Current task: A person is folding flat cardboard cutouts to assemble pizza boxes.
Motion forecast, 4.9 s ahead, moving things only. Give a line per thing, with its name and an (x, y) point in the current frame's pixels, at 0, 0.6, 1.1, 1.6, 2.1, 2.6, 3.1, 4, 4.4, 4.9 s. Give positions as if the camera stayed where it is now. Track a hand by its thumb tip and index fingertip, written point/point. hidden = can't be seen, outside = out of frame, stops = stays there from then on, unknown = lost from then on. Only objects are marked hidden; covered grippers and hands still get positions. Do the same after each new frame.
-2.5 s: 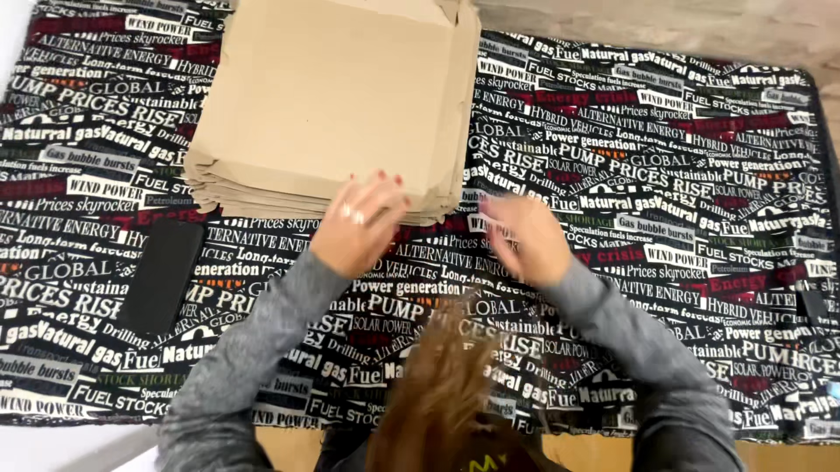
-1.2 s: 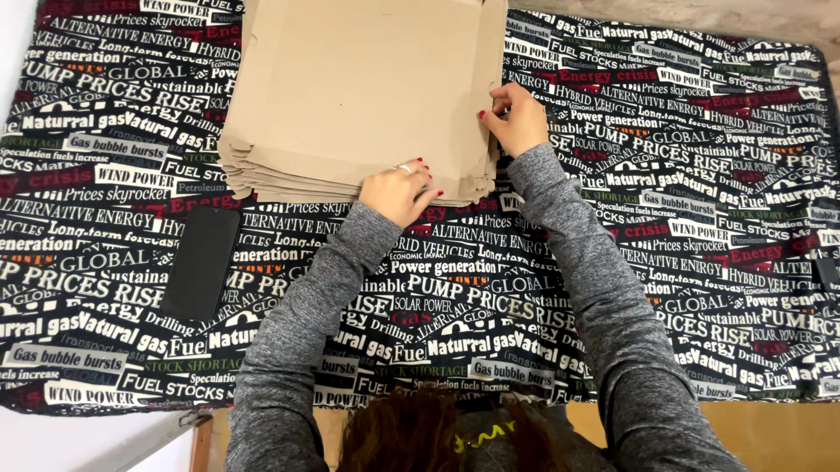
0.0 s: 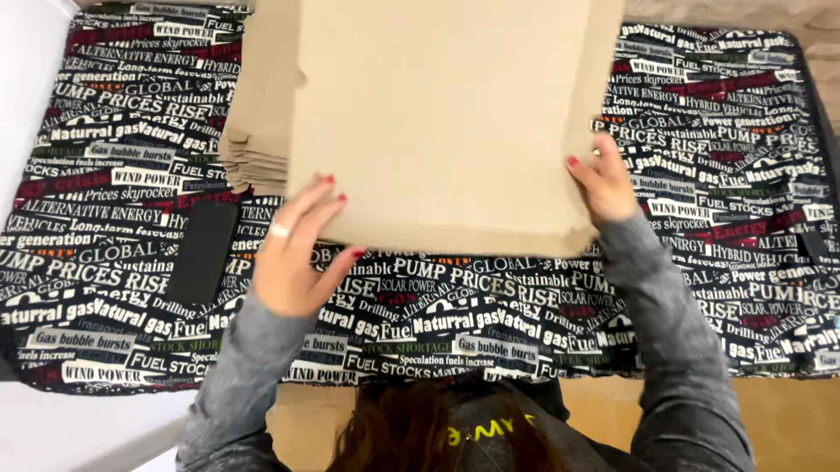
cardboard pizza box base with a round hole: (449, 98) (495, 280) (506, 293) (515, 318) (516, 313) (514, 311) (515, 313) (520, 320) (525, 328) (533, 315)
cardboard pizza box lid: (269, 72) (269, 72) (269, 72) (269, 72) (269, 72) (351, 64) (348, 62) (357, 90) stops
stack of flat cardboard cutouts: (269, 92) (269, 92) (269, 92) (269, 92) (269, 92) (348, 78) (345, 76) (353, 102) stops
left hand: (364, 242)/(345, 197) (413, 204)/(382, 170) (420, 205)/(407, 164) (419, 192)/(426, 185) (454, 139)/(470, 103) (450, 119)/(453, 78) (445, 116)/(450, 87) (417, 212)/(417, 200) (418, 212)/(429, 210) (419, 216)/(411, 189)
right hand: (569, 153)/(577, 134) (629, 277)/(624, 266) (601, 193)/(597, 181) (602, 204)/(592, 201) (600, 204)/(592, 201) (596, 201)/(586, 197) (601, 201)/(591, 197) (614, 202)/(592, 198) (611, 222)/(581, 190) (617, 215)/(607, 208)

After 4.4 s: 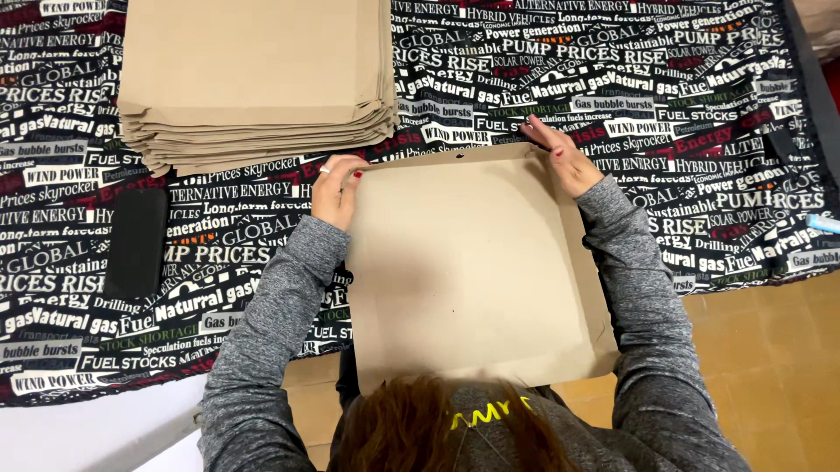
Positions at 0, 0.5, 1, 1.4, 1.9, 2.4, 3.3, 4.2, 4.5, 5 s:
cardboard pizza box base with a round hole: (475, 269) (486, 255) (463, 196) (454, 252) (463, 258) (460, 264) (461, 230) (435, 260) (439, 263) (436, 268)
left hand: (357, 168)/(368, 165) (359, 172)/(348, 145) (355, 178)/(347, 146) (353, 194)/(340, 145) (357, 186)/(362, 166) (354, 189)/(361, 172) (327, 175)/(348, 155) (332, 185)/(326, 154) (333, 170)/(331, 163) (333, 169)/(331, 162)
right hand: (556, 147)/(526, 119) (569, 142)/(557, 136) (619, 217)/(607, 202) (562, 178)/(568, 155) (544, 135)/(545, 125) (536, 133)/(529, 128) (556, 142)/(558, 135) (517, 156)/(518, 129) (528, 150)/(532, 137) (513, 151)/(498, 143)

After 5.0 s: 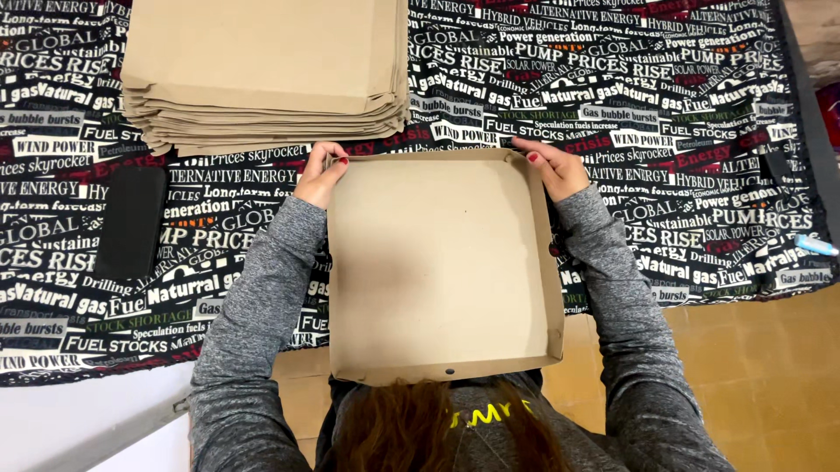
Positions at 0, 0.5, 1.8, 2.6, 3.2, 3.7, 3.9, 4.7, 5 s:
cardboard pizza box base with a round hole: (444, 265) (458, 261) (453, 268) (451, 266) (445, 267) (446, 240) (483, 206) (555, 19) (553, 27)
left hand: (344, 158)/(343, 151) (355, 156)/(363, 143) (350, 181)/(356, 169) (344, 170)/(352, 162) (348, 186)/(341, 146) (335, 149)/(336, 139) (298, 132)/(338, 128) (353, 107)/(361, 96) (357, 105)/(355, 93)
right hand: (531, 152)/(516, 143) (534, 161)/(533, 153) (535, 149)/(537, 139) (535, 144)/(534, 140) (535, 191)/(539, 151) (541, 310)/(542, 257) (595, 258)/(608, 221) (661, 88)/(660, 80) (651, 106)/(658, 97)

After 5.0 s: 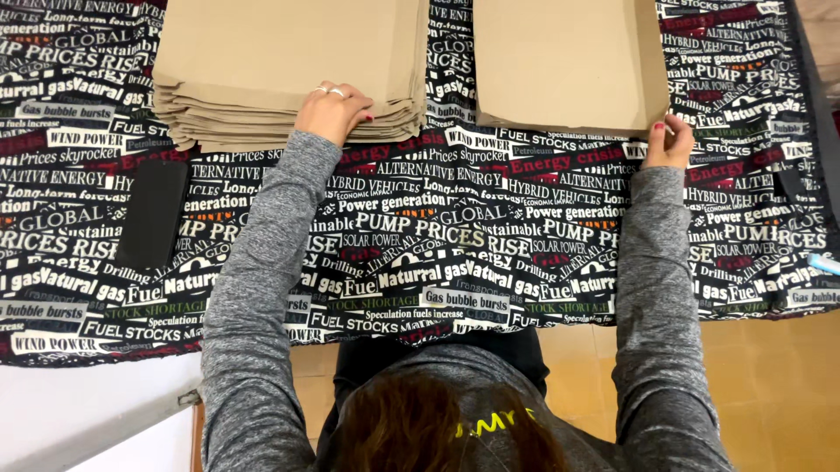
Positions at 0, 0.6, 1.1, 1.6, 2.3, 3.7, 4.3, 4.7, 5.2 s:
cardboard pizza box base with a round hole: (568, 39) (568, 39) (568, 39) (568, 39) (568, 39) (568, 39) (595, 33) (616, 50) (616, 50)
cardboard pizza box lid: (291, 18) (291, 18) (289, 14) (292, 16) (292, 34) (286, 17) (285, 16) (414, 164) (430, 208)
left hand: (369, 113)/(368, 101) (384, 121)/(365, 94) (360, 103)/(363, 104) (371, 111)/(348, 103) (362, 111)/(353, 117) (368, 89)/(359, 96) (354, 66)/(355, 72) (479, 287)/(463, 288) (478, 317)/(485, 297)
right hand: (661, 124)/(668, 115) (646, 123)/(658, 112) (641, 128)/(653, 116) (641, 128)/(652, 116) (647, 129)/(656, 118) (567, 140)/(598, 109) (614, 120)/(606, 108) (569, 125)/(559, 100) (566, 130)/(564, 117)

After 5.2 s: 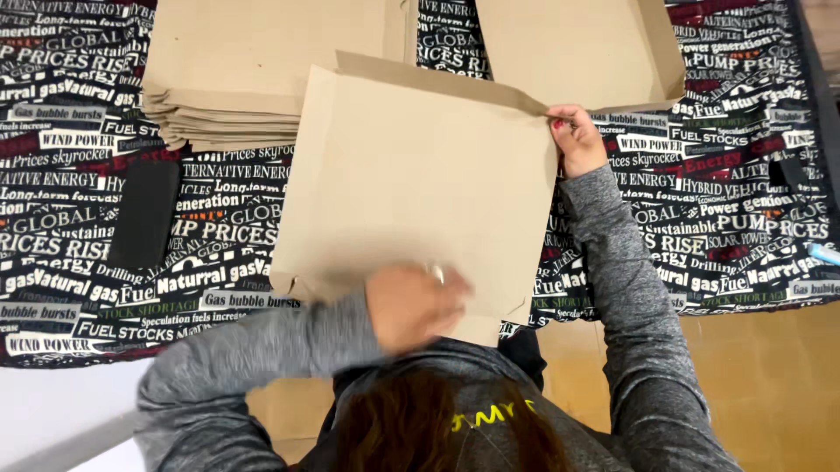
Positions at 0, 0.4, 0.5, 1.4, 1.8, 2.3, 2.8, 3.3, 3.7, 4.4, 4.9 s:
cardboard pizza box lid: (417, 197) (442, 245) (454, 253) (449, 262) (440, 230) (431, 226) (425, 166) (475, 184) (481, 247) (456, 262) (447, 259)
left hand: (466, 304)/(473, 285) (487, 132)/(503, 100) (488, 137)/(502, 124) (494, 141)/(500, 136) (440, 105)/(447, 93) (306, 158)/(303, 146) (268, 190)/(269, 170) (370, 301)/(373, 276) (473, 203)/(482, 186) (506, 138)/(508, 132) (504, 141)/(508, 138)
right hand: (557, 118)/(554, 105) (559, 121)/(552, 116) (555, 123)/(546, 120) (533, 142)/(525, 111) (581, 123)/(551, 107) (566, 150)/(560, 105) (593, 169)/(538, 129) (579, 137)/(593, 96) (557, 157)/(561, 122) (541, 134)/(525, 127) (533, 149)/(520, 138)

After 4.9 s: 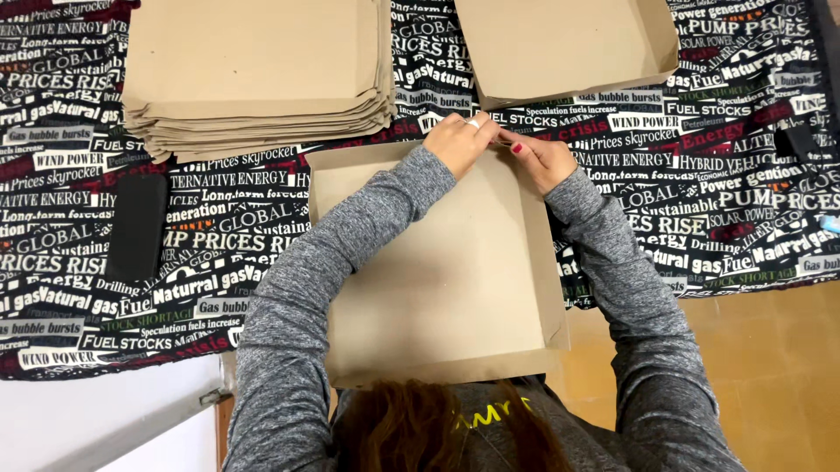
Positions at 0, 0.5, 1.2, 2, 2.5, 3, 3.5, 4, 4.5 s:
cardboard pizza box base with a round hole: (566, 18) (566, 18) (566, 18) (566, 18) (536, 14) (535, 156) stops
cardboard pizza box lid: (436, 260) (421, 231) (447, 254) (566, 186) outside (727, 15) (556, 195) (554, 171) (558, 169)
left hand: (487, 137)/(490, 134) (426, 90)/(426, 91) (342, 187)/(322, 170) (418, 88)/(490, 96) (512, 106)/(517, 103) (470, 243)/(481, 236) (439, 185)/(425, 154) (459, 188)/(444, 152) (478, 196)/(452, 157)
right hand: (515, 143)/(502, 133) (558, 139)/(538, 98) (574, 120)/(531, 99) (627, 104)/(625, 98) (760, 94)/(759, 81) (807, 162)/outside (683, 269)/(697, 264) (640, 282)/(683, 232) (643, 271)/(664, 241)

